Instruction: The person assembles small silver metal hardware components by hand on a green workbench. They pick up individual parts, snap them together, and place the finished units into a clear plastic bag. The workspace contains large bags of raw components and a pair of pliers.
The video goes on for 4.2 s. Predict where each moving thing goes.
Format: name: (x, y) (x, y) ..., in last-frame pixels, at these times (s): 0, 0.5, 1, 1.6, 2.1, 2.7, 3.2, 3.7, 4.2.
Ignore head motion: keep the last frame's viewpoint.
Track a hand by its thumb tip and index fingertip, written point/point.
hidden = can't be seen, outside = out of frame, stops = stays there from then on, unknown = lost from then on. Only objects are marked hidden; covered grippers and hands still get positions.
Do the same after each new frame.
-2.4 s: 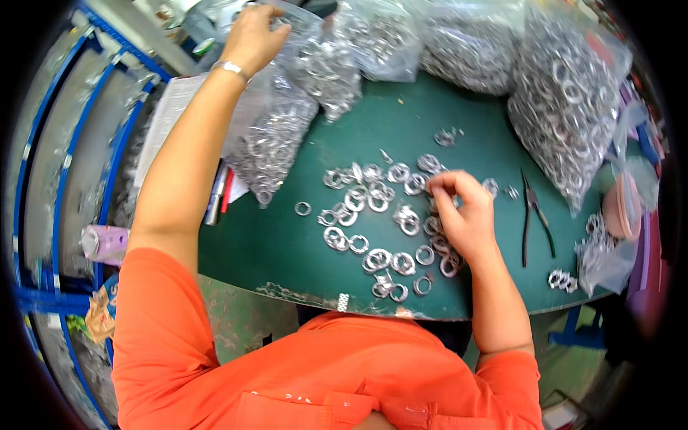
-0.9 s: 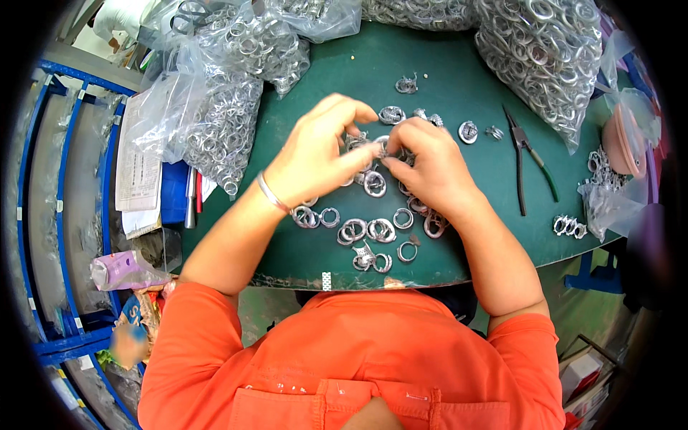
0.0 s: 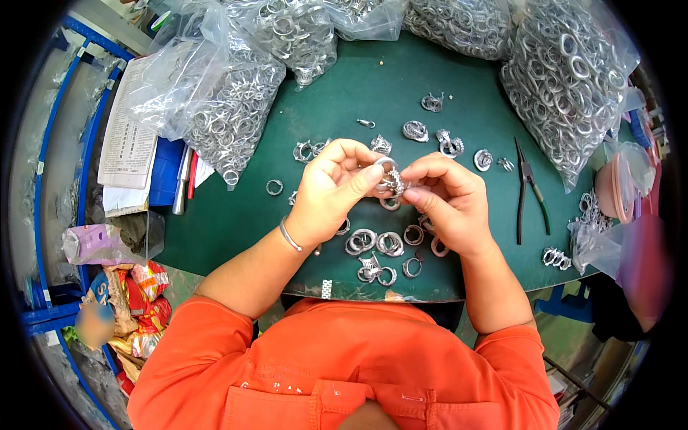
ridged silver ring: (394, 181) (395, 173) (402, 173) (397, 166) (397, 181) (405, 194) (401, 189) (413, 176) (427, 145)
smooth silver ring: (384, 166) (382, 168) (385, 175) (381, 166) (382, 177) (395, 186) (389, 184) (384, 173) hidden
left hand: (376, 171)/(379, 143) (381, 183)/(384, 153) (387, 189)/(392, 160) (365, 161)/(381, 150) (381, 177)/(393, 160) (392, 192)/(399, 174) (385, 183)/(396, 169) (379, 181)/(385, 160) (388, 201)/(388, 173)
right hand: (408, 194)/(403, 176) (403, 186)/(402, 174) (412, 178)/(410, 166) (411, 187)/(403, 175) (403, 196)/(411, 185) (406, 201)/(407, 194) (402, 205)/(412, 200) (412, 195)/(420, 180) (420, 152)/(433, 135)

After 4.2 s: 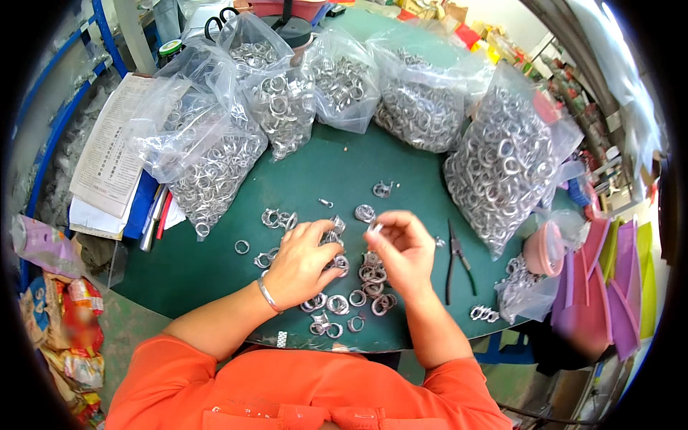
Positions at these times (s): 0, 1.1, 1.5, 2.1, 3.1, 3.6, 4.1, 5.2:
wide patterned silver ring: (382, 189) (357, 234) (343, 246) (346, 243) (346, 249) (338, 243) (337, 246) (329, 242)
studded silver ring: hidden hidden hidden (354, 245) (355, 250) (347, 246) (346, 246) (360, 208)
left hand: (337, 269)/(340, 247) (350, 256)/(343, 226) (336, 245)/(331, 240) (331, 235)/(336, 244) (324, 235)/(337, 238) (338, 248)/(339, 231) (332, 249)/(337, 236) (322, 241)/(327, 230)
right hand: (369, 234)/(381, 221) (364, 230)/(361, 225) (340, 258)/(343, 237) (342, 263)/(347, 232) (349, 263)/(356, 254) (347, 258)/(352, 253) (349, 254)/(353, 252) (374, 201)/(373, 192)

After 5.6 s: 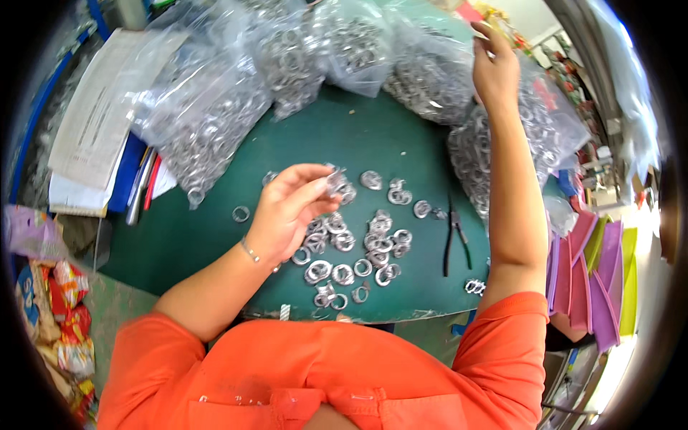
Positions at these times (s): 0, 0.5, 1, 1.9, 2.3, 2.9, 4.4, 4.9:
wide patterned silver ring: (334, 181) (342, 196) hidden hidden hidden hidden hidden hidden
nested oval silver rings: (423, 209) (423, 209) (423, 209) (423, 209) (423, 209) hidden (429, 175) (429, 175)
pile of silver rings: (349, 239) (349, 239) (349, 239) (349, 239) (349, 239) (349, 239) (342, 261) (339, 215)
left hand: (318, 184)/(326, 171) (342, 212)/(335, 176) (335, 219)/(336, 199) (328, 223)/(320, 216) (328, 222)/(322, 212) (330, 225)/(323, 214) (316, 283)/(342, 217) (350, 235)/(352, 189)
right hand: (473, 40)/(469, 26) (347, 205)/(345, 184) (397, 49)/(401, 43) (429, 185)/(430, 174) (423, 208)/(422, 196) (424, 209)/(427, 198) (356, 314)/(355, 250) (353, 207)/(355, 190)

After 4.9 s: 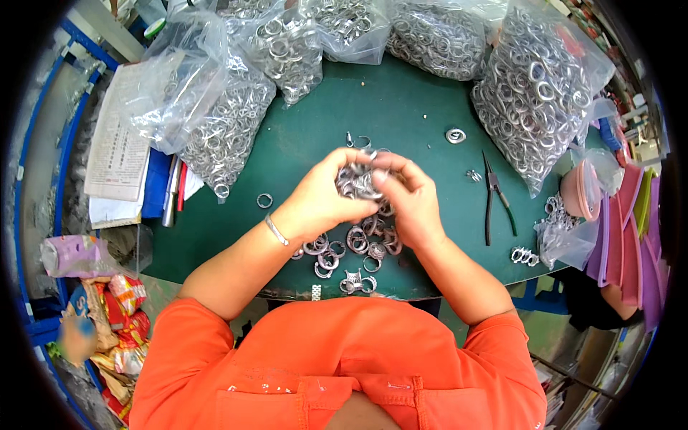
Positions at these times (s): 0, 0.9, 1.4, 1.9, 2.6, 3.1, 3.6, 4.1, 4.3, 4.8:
pile of silver rings: (360, 188) (355, 227) (347, 231) (347, 231) (357, 207) (378, 121) (370, 178) (367, 131) (387, 147) (373, 170)
left hand: (373, 207)/(371, 160) (356, 207)/(351, 198) (361, 157)/(358, 152) outside (333, 255)/(322, 173) (396, 164)/(380, 95) (346, 233)/(353, 187) (372, 138)/(364, 108) (368, 156)/(369, 142) (344, 261)/(349, 222)
right hand: (373, 178)/(375, 160) (375, 213)/(381, 196) (417, 215)/(425, 177) (386, 254)/(379, 211) (376, 243)/(375, 188) (399, 158)/(401, 127) (383, 246)/(381, 186) (374, 166)/(383, 126) (422, 172)/(412, 147) (402, 221)/(410, 213)

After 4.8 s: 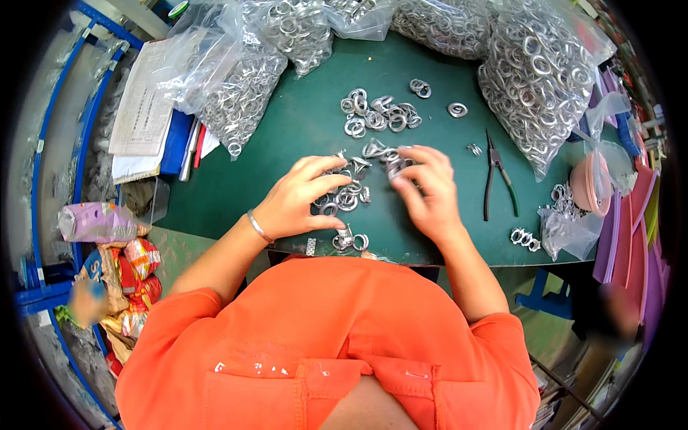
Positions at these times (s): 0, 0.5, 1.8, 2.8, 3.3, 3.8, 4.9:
tangled silver ring cluster: (348, 241) (348, 241) (336, 155) (336, 159) (349, 163) (357, 162) (355, 161)
left hand: (339, 218)/(345, 180) (308, 184)/(300, 155) (335, 150)/(336, 143) (328, 153)/(338, 150) (341, 158)/(350, 152) (348, 160)/(356, 150) (340, 175)/(342, 162)
right hand: (397, 185)/(404, 177) (384, 221)/(382, 206) (403, 157)/(400, 151) (358, 169)/(354, 159) (362, 168)/(364, 163) (370, 174)/(370, 169) (365, 163)/(365, 155)

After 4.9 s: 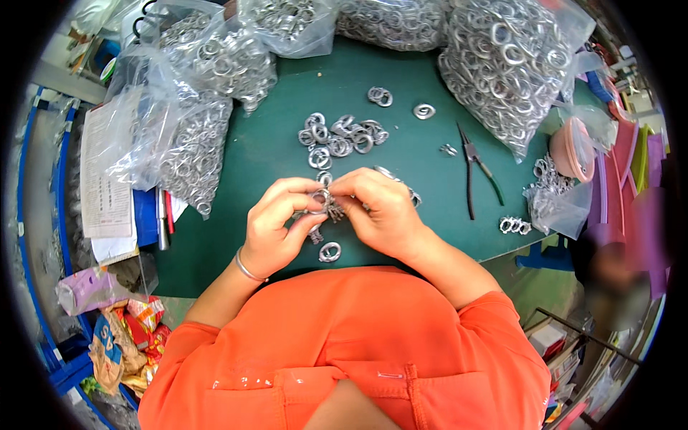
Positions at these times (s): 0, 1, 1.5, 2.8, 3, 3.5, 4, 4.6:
left hand: (317, 216)/(315, 205) (321, 217)/(320, 203) (309, 191)/(307, 173) (317, 209)/(314, 196) (310, 206)/(307, 196) (313, 199)/(311, 177) (302, 195)/(302, 183) (302, 201)/(303, 187)
right hand: (339, 200)/(337, 193) (387, 101)/(388, 95) (329, 194)/(329, 184) (329, 210)/(334, 200) (328, 213)/(331, 208) (334, 220)/(334, 195) (326, 226)/(326, 204) (328, 229)/(326, 205)

